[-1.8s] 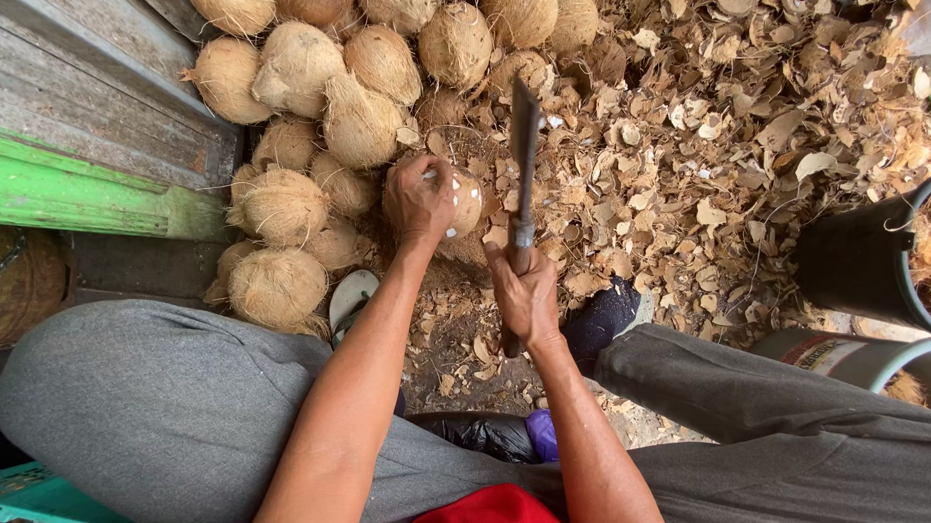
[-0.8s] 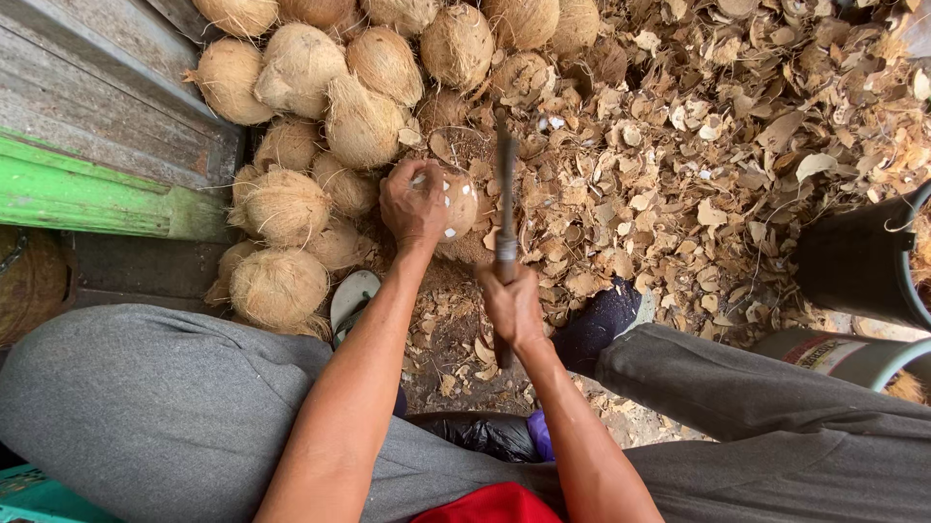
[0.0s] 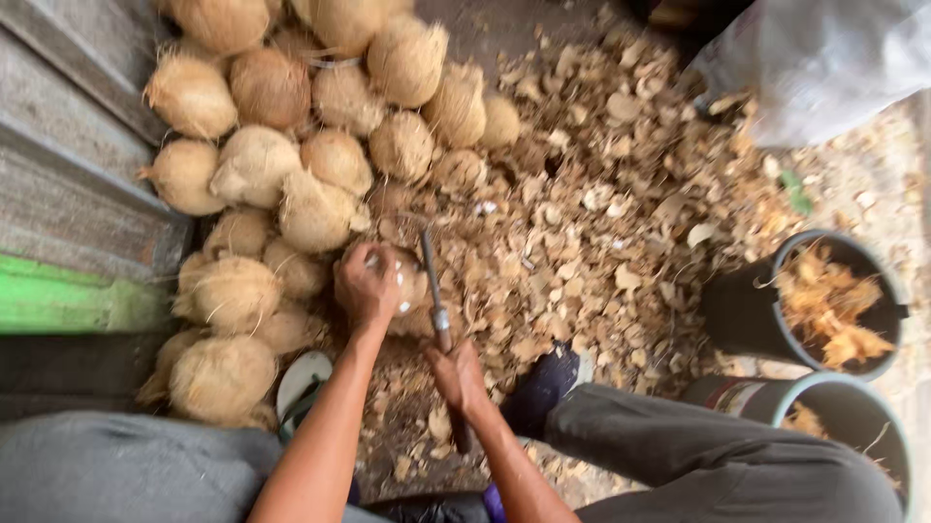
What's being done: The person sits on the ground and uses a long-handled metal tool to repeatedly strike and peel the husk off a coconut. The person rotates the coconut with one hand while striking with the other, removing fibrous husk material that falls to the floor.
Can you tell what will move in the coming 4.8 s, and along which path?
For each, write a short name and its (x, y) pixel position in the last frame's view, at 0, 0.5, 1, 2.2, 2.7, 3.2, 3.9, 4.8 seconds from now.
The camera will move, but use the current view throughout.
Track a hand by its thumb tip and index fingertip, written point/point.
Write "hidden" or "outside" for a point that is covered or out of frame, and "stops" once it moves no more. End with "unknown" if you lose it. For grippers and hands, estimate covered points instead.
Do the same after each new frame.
brown coconut with white patches: (391, 280) (358, 375) (421, 262) (414, 217) (416, 215) (416, 215) (422, 208) (420, 217)
metal blade with wooden handle: (441, 321) (407, 394) (494, 285) (481, 266) (492, 248) (494, 249) (503, 239) (511, 246)
left hand: (388, 250)/(379, 252) (385, 406)/(352, 333) (439, 283)/(410, 231) (414, 187)/(409, 192) (419, 184)/(415, 197) (416, 175)/(412, 190) (420, 169)/(415, 185) (432, 182)/(409, 173)
right hand: (426, 348)/(433, 367) (398, 427)/(404, 429) (471, 312)/(473, 320) (462, 289)/(475, 312) (465, 272)/(479, 298) (471, 273)/(485, 291) (469, 262)/(477, 283) (485, 270)/(489, 275)

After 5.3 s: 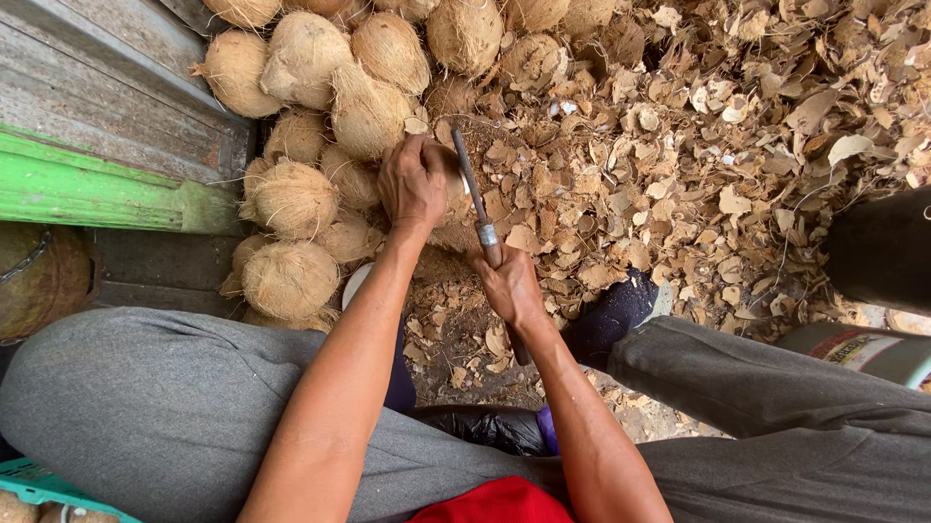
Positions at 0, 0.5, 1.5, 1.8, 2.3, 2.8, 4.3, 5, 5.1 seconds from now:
brown coconut with white patches: (429, 180) (432, 185) (421, 181) (427, 189) (432, 188) (431, 189) (452, 185) stops
metal blade with wooden handle: (487, 237) (495, 233) (522, 221) (502, 228) (500, 237) (495, 235) (518, 234) (527, 232) (508, 243)
left hand: (430, 142)/(434, 155) (438, 146)/(431, 150) (449, 160)/(411, 134) (424, 140)/(423, 158) (410, 145)/(423, 154) (414, 148)/(422, 150) (439, 132)/(438, 173) (446, 139)/(446, 166) (450, 140)/(445, 170)
right hand: (477, 254)/(484, 273) (475, 253)/(490, 278) (499, 246)/(507, 260) (481, 252)/(494, 272) (482, 253)/(495, 276) (489, 251)/(499, 276) (498, 256)/(510, 280) stops

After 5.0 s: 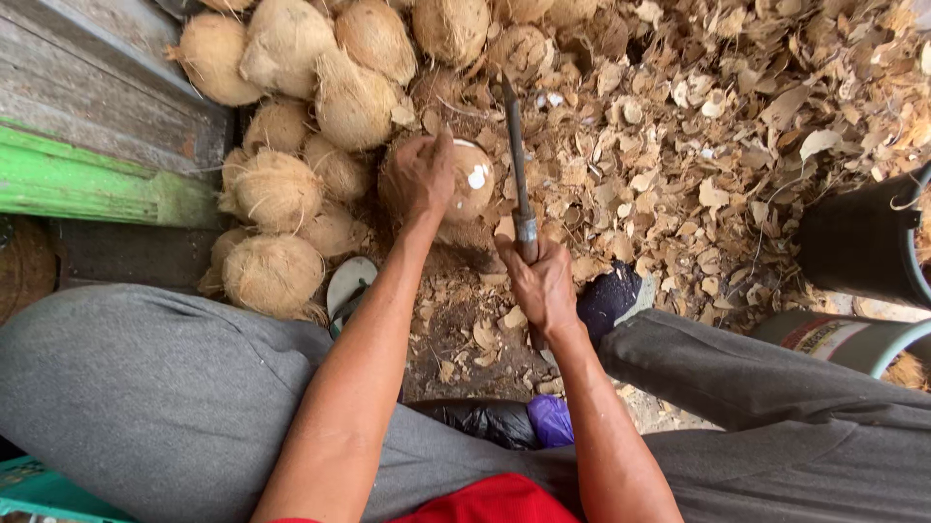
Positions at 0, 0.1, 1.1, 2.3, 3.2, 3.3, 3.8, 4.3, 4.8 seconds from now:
brown coconut with white patches: (454, 180) (452, 185) (456, 193) (425, 184) (432, 177) (435, 188) (409, 190) (395, 203) (392, 204)
metal blade with wooden handle: (525, 228) (507, 240) (539, 221) (496, 236) (495, 222) (493, 240) (508, 224) (478, 244) (460, 249)
left hand: (444, 136)/(443, 163) (448, 137)/(443, 167) (479, 150)/(444, 126) (429, 144)/(412, 146) (439, 150)/(426, 153) (436, 148)/(426, 156) (397, 152)/(397, 156) (375, 170)/(380, 184) (383, 171)/(378, 182)
right hand: (503, 250)/(516, 276) (498, 252)/(514, 279) (513, 238)/(524, 259) (477, 254)/(485, 276) (471, 251)/(484, 274) (470, 252)/(482, 275) (488, 251)/(500, 265) (467, 266)/(478, 288) (449, 271)/(466, 285)

